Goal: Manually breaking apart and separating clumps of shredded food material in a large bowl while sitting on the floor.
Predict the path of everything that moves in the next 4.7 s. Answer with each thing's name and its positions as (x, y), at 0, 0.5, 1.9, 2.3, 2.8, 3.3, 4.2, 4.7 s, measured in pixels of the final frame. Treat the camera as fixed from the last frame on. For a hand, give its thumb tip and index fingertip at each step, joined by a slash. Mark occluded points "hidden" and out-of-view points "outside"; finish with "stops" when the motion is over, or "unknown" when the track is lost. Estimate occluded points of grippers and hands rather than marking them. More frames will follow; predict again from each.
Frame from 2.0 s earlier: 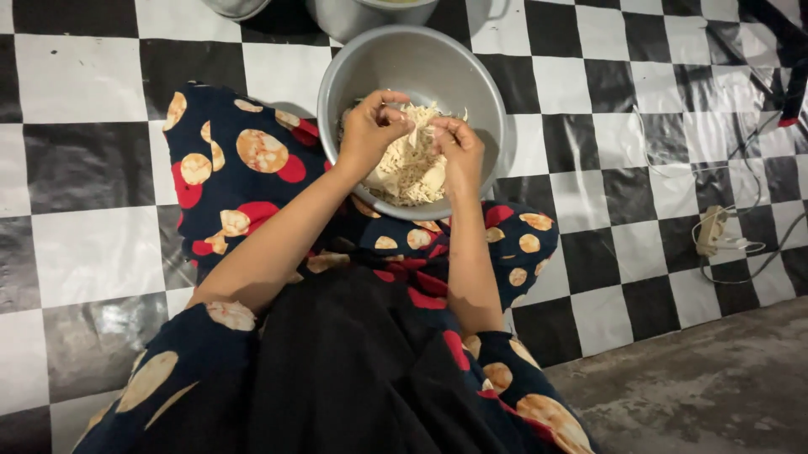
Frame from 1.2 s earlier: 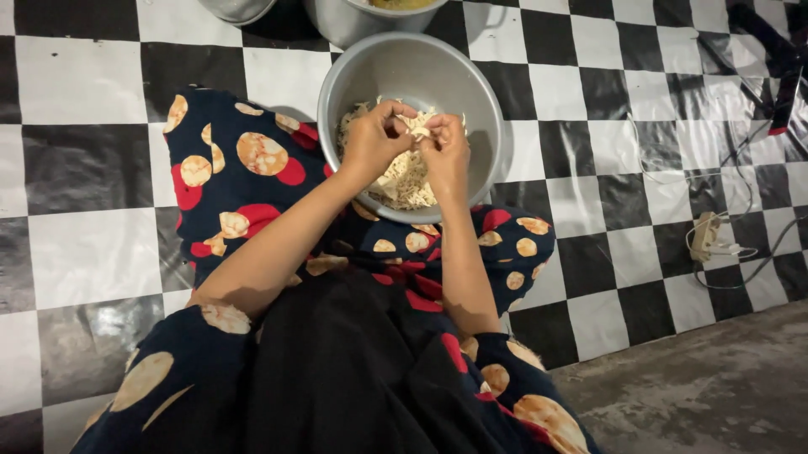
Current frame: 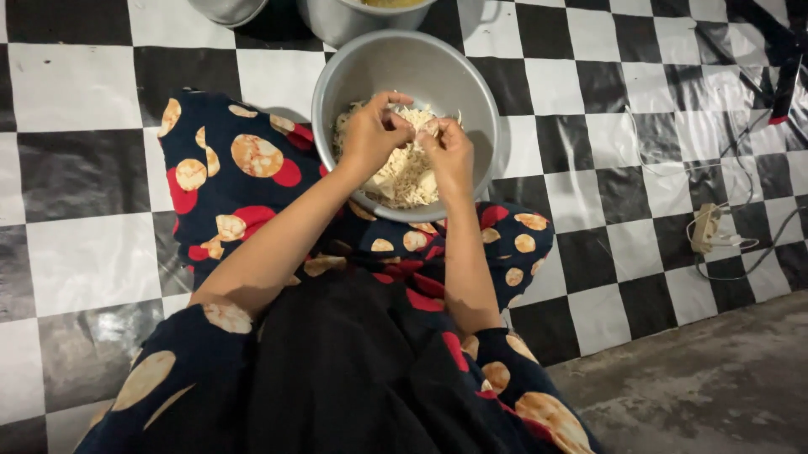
pale clump of shredded chicken: hidden hidden (427, 151) (415, 152) (423, 141) (408, 135) (394, 127) (399, 130)
left hand: (409, 134)/(409, 106) (405, 131)/(407, 99) (424, 156)/(423, 142) (410, 163)/(417, 142) (415, 142)/(412, 138) (413, 148)/(407, 129) (415, 140)/(408, 115) (411, 140)/(407, 111)
right hand: (421, 137)/(426, 129) (417, 138)/(419, 121) (438, 157)/(435, 144) (456, 143)/(462, 148) (432, 148)/(436, 136) (420, 152)/(427, 132) (445, 141)/(435, 137) (432, 146)/(428, 133)

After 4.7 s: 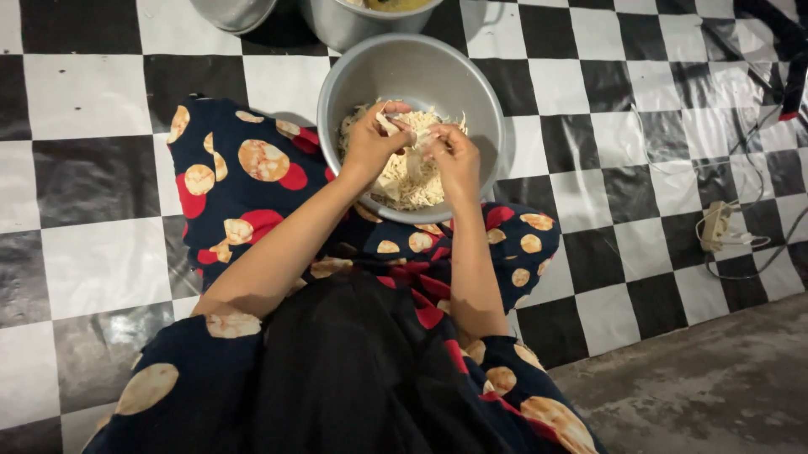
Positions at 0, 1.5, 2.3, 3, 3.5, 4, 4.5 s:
pale clump of shredded chicken: (399, 129) (414, 126) (416, 127) (428, 135) stops
left hand: (411, 139)/(407, 110) (405, 138)/(405, 112) (410, 138)/(407, 105) (412, 140)/(401, 99) stops
right hand: (433, 144)/(428, 132) (428, 138)/(436, 116) (445, 137)/(443, 123) (425, 143)/(428, 132) stops

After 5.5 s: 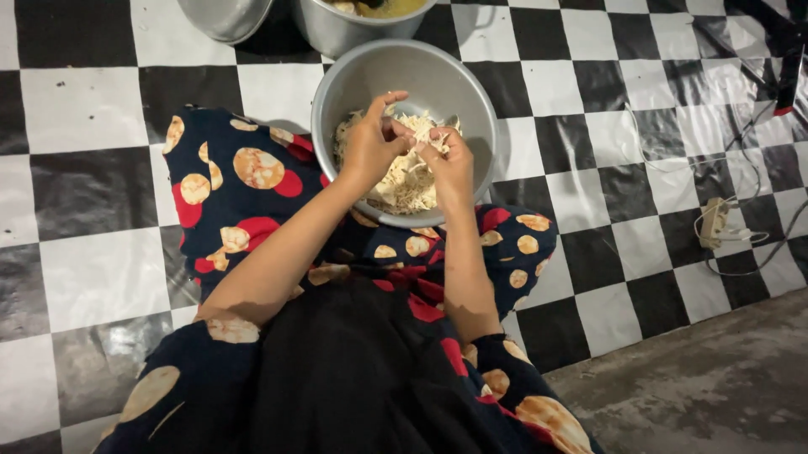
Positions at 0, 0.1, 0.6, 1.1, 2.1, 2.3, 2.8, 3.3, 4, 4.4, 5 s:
pale clump of shredded chicken: (427, 139) (426, 140) (432, 141) (432, 141) (409, 139) (419, 138) (397, 122) (396, 122) (417, 127) (408, 129) (404, 131)
left hand: (409, 143)/(405, 98) (410, 146)/(408, 97) (412, 145)/(410, 100) (409, 142)/(404, 93) (415, 155)/(414, 132) (410, 139)/(412, 126) (396, 126)/(394, 104) (405, 138)/(399, 105) (420, 133)/(416, 120) (414, 142)/(409, 109) (409, 142)/(401, 108)
right hand: (419, 147)/(428, 137) (421, 144)/(429, 134) (425, 148)/(428, 136) (425, 147)/(428, 130) (471, 121)/(477, 112) (434, 141)/(441, 131) (445, 145)/(450, 128) (445, 140)/(458, 121) (429, 139)/(432, 128) (423, 141)/(431, 124) (421, 144)/(424, 136)

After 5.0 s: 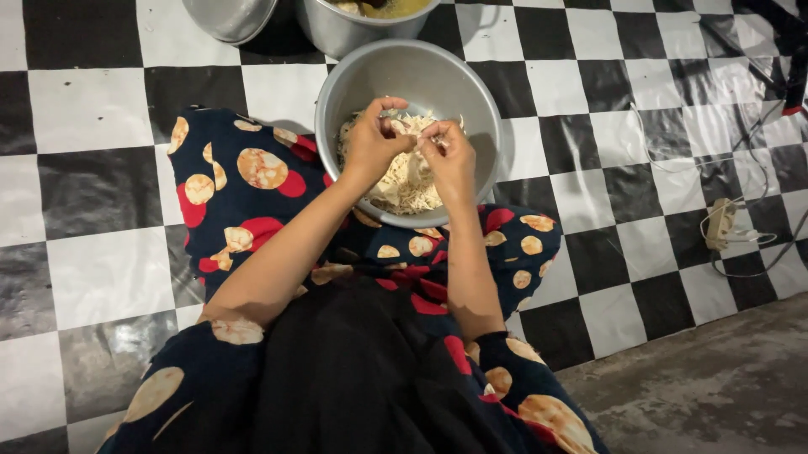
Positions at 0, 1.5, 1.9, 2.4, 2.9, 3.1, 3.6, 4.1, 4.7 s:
left hand: (411, 141)/(403, 107) (412, 144)/(405, 106) (408, 146)/(401, 98) stops
right hand: (422, 144)/(425, 135) (424, 142)/(429, 130) (417, 144)/(426, 135) (419, 144)/(422, 134) (421, 148)/(424, 133) (436, 143)/(433, 129) (438, 142)/(439, 131) (441, 139)/(437, 131) (442, 146)/(439, 134)

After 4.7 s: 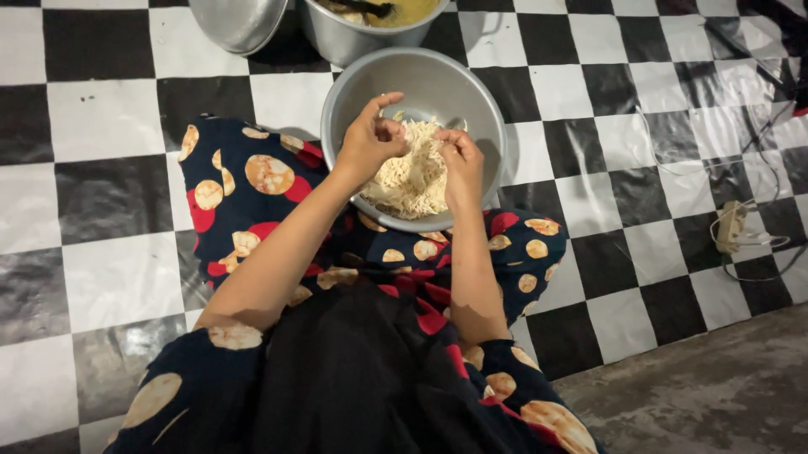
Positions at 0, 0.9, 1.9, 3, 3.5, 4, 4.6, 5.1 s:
pale clump of shredded chicken: (401, 136) (419, 140) (421, 136) (423, 116) hidden hidden hidden hidden
pale chunk of cooked chicken: hidden hidden hidden hidden hidden (433, 150) (386, 122) (401, 137)
left hand: (405, 146)/(399, 97) (414, 145)/(411, 102) (412, 145)/(407, 99) (414, 120)/(407, 74) (415, 179)/(414, 177) (426, 162)/(424, 156) (386, 123)/(391, 121) (419, 147)/(405, 124)
right hand: (442, 148)/(438, 136) (432, 147)/(435, 136) (431, 148)/(433, 136) (472, 131)/(464, 117) (467, 164)/(456, 153) (443, 154)/(449, 133) (455, 147)/(461, 126) (428, 148)/(437, 129)

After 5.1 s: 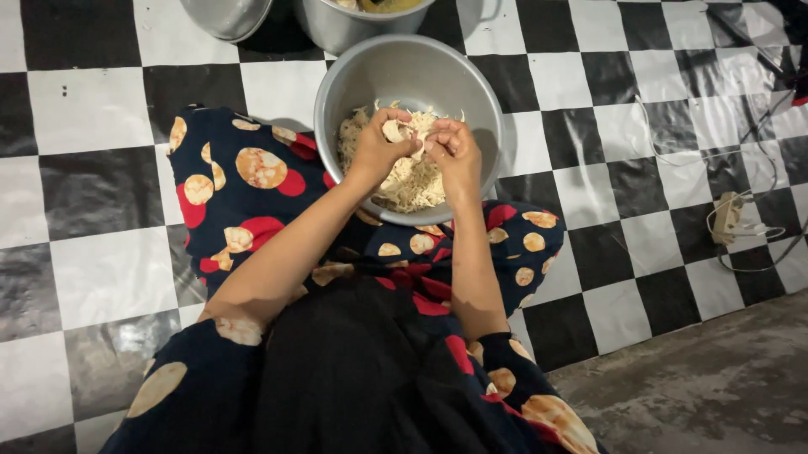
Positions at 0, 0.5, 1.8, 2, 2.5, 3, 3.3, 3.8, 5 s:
pale chunk of cooked chicken: (400, 132) (406, 130) (388, 128) (396, 134) (390, 131) (392, 135) (384, 127) (385, 128) (391, 131)
left hand: (419, 142)/(405, 119) (413, 143)/(406, 117) (412, 137)/(403, 106) (416, 142)/(410, 105) (410, 143)/(404, 104) (415, 145)/(404, 108) (407, 137)/(394, 102) (410, 137)/(397, 103) (414, 138)/(405, 99)
right hand: (427, 144)/(436, 124) (429, 149)/(435, 127) (428, 145)/(427, 138) (427, 145)/(429, 134) (431, 144)/(434, 131) (423, 149)/(431, 133) (435, 139)/(432, 133) (436, 143)/(435, 138) (441, 138)/(452, 121)

